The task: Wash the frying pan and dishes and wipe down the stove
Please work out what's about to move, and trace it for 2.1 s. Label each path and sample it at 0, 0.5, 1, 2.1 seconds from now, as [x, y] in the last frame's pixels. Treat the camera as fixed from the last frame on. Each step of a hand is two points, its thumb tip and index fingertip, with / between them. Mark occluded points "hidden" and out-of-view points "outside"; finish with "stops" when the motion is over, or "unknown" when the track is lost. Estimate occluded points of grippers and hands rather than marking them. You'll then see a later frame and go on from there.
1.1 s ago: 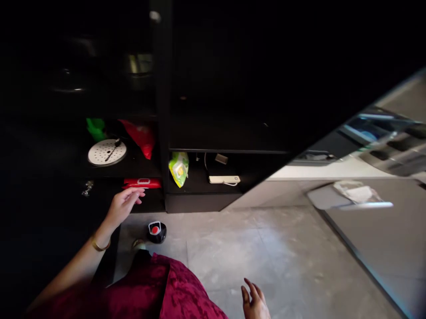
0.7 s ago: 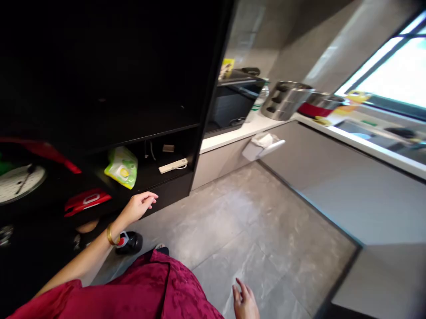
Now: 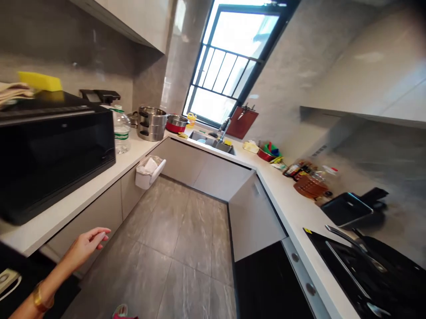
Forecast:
left hand: [110, 232]/[112, 231] [196, 182]/[195, 185] [197, 162]/[196, 165] [216, 141]/[214, 143]

